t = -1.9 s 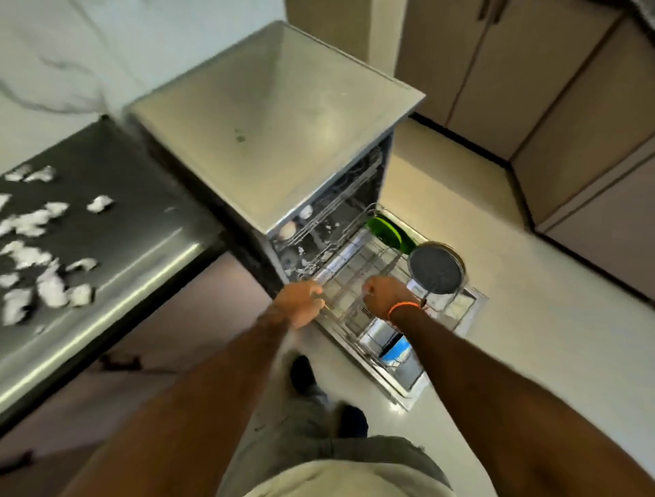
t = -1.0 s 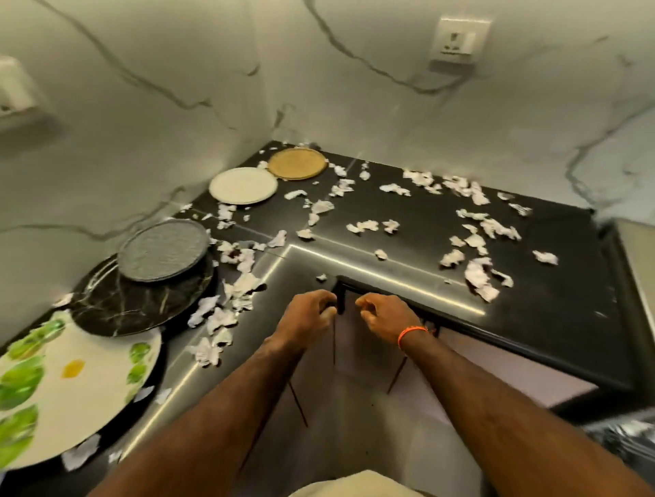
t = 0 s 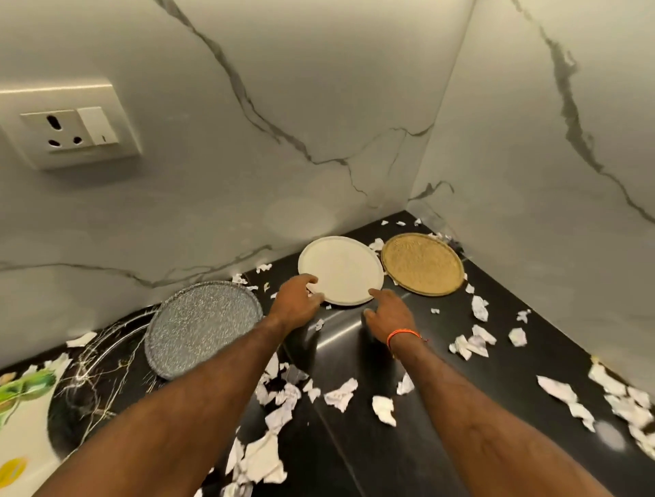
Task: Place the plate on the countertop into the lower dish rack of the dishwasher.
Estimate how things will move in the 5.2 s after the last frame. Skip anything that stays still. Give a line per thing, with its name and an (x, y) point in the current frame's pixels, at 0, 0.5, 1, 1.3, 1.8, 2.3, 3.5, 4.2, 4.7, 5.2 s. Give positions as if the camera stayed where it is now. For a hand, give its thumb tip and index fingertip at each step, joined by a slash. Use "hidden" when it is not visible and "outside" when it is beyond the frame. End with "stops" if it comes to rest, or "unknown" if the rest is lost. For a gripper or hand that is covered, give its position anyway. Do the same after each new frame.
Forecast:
small white plate: (341, 270) (338, 271) (364, 347) (410, 458) outside hidden hidden hidden hidden hidden
left hand: (320, 298)/(314, 283) (308, 274)/(302, 262) (311, 340)/(314, 322) (356, 428)/(363, 419) outside unknown
right hand: (369, 315)/(373, 294) (363, 309)/(360, 302) (423, 356)/(420, 347) outside outside unknown

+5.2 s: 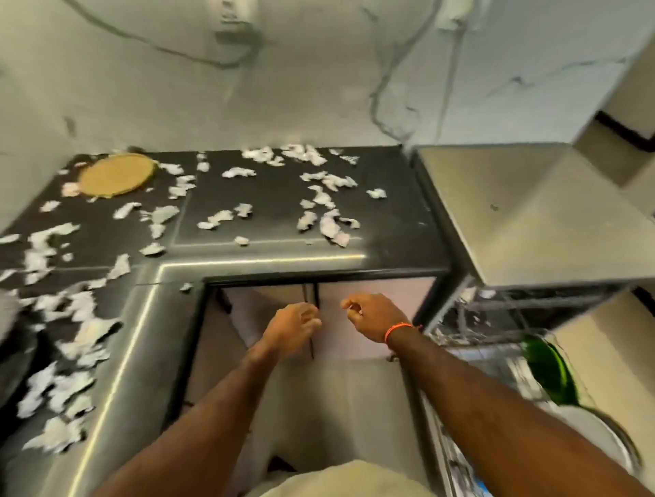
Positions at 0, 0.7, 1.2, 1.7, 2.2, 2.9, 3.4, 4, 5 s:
tan speckled plate: (116, 174) (116, 174) (116, 174) (110, 170) (107, 171) (155, 212) (298, 238) (526, 350) (612, 446)
left hand: (316, 325)/(312, 327) (132, 258)/(131, 252) (99, 201)/(91, 200) (91, 186)/(73, 186) (77, 184)/(78, 184) (104, 224)/(111, 222) (251, 217)/(258, 220) (508, 304)/(508, 302) (589, 406)/(595, 406)
right hand: (352, 314)/(343, 310) (175, 238)/(171, 238) (141, 174)/(141, 172) (126, 179)/(134, 168) (132, 188)/(144, 164) (189, 183)/(197, 194) (336, 216)/(337, 217) (581, 395)/(576, 386) (645, 495)/(642, 488)

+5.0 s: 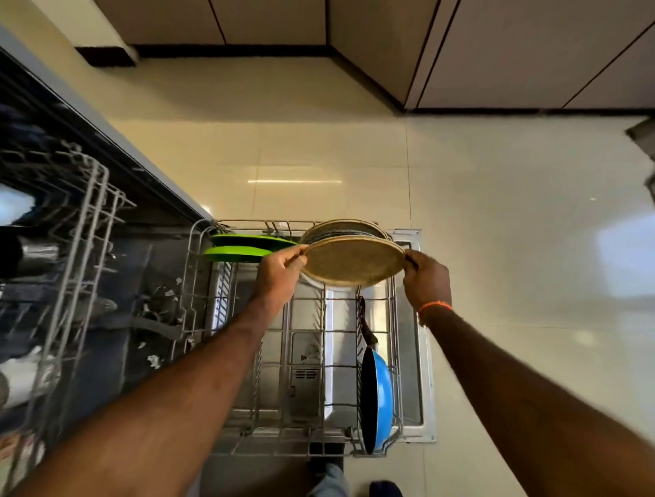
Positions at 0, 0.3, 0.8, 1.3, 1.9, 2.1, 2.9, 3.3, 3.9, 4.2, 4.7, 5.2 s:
tan speckled plate: (353, 260) (347, 278) (343, 261) stops
left hand: (302, 262)/(303, 249) (302, 275)/(302, 258) (293, 322)/(282, 296) outside unknown
right hand: (408, 264)/(399, 257) (395, 282)/(387, 274) (386, 330)/(382, 306) outside unknown

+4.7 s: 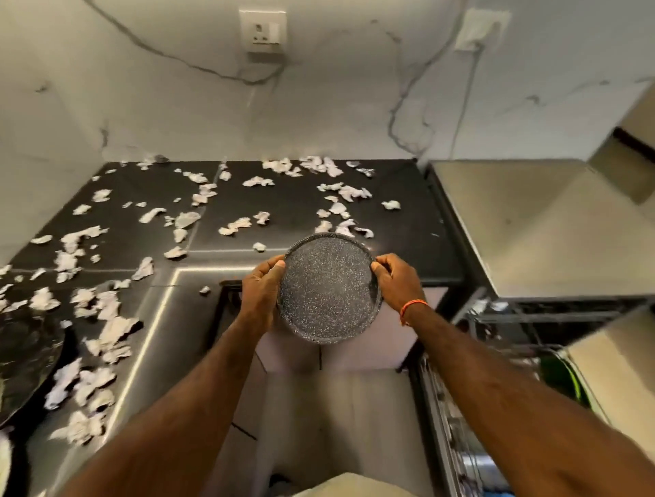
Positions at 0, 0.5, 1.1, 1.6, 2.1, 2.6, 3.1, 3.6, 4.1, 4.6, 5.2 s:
grey speckled plate: (329, 288) (513, 355) (618, 440) (631, 472) (597, 476) (590, 466) stops
black marble-patterned plate: (23, 364) (23, 364) (23, 364) (23, 364) (23, 364) (23, 364) (23, 364) (23, 364) (23, 364) (23, 364) outside
left hand: (285, 267)/(291, 263) (483, 314)/(496, 318) (610, 384)/(615, 386) (617, 423)/(623, 425) (585, 434)/(592, 437) (607, 432)/(611, 426) (576, 420)/(559, 413) (417, 341)/(412, 345) (249, 326)/(244, 318) (75, 367)/(65, 366) outside
right hand: (374, 266)/(373, 268) (586, 363)/(579, 367) outside outside outside outside (617, 452)/(609, 445) (444, 344)/(436, 341) (268, 313)/(258, 311) (143, 324)/(133, 321) (57, 339)/(56, 316)

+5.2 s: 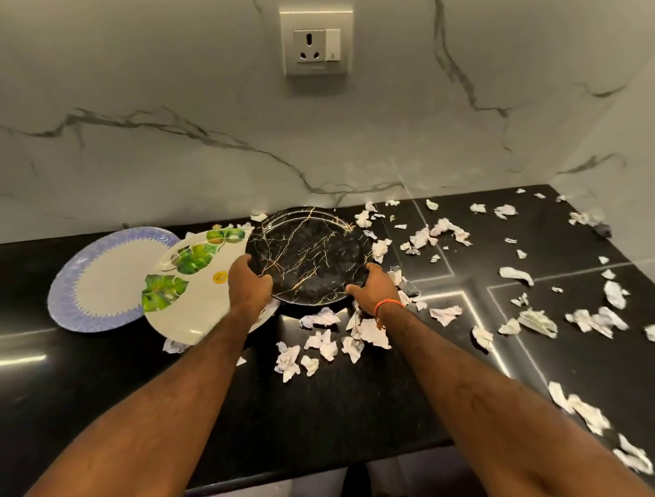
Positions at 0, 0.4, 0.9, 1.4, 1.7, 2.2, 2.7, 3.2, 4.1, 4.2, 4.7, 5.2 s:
black marble-patterned plate: (308, 256) (315, 255) (374, 308) outside outside outside outside outside outside outside outside outside
left hand: (268, 279)/(252, 260) (260, 261)/(265, 259) (322, 254)/(326, 260) (471, 428)/(483, 434) outside outside outside outside outside outside outside outside
right hand: (347, 289)/(367, 270) (358, 293)/(385, 259) (440, 342)/(448, 335) outside outside outside outside outside outside outside outside outside

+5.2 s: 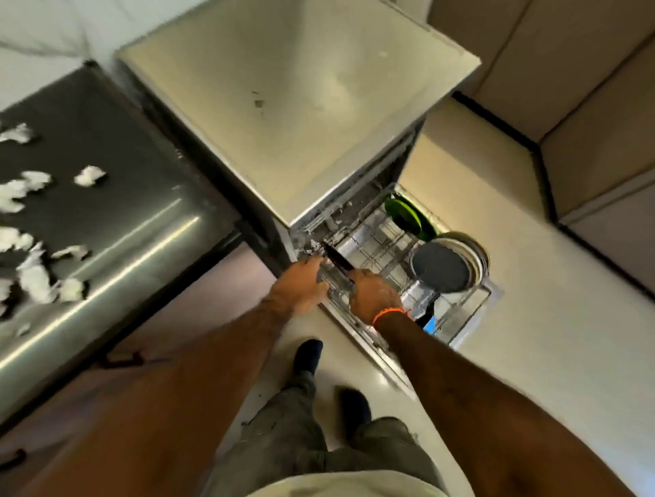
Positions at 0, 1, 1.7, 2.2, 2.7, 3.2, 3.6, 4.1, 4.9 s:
white plate with green leaf print: outside outside outside hidden hidden outside outside (292, 438) (387, 243)
left hand: (324, 283)/(322, 262) outside outside outside outside outside outside (249, 441)/(236, 414) (364, 245)/(366, 246)
right hand: (355, 294)/(350, 273) outside outside outside outside outside outside (339, 399)/(325, 382) (403, 282)/(393, 270)

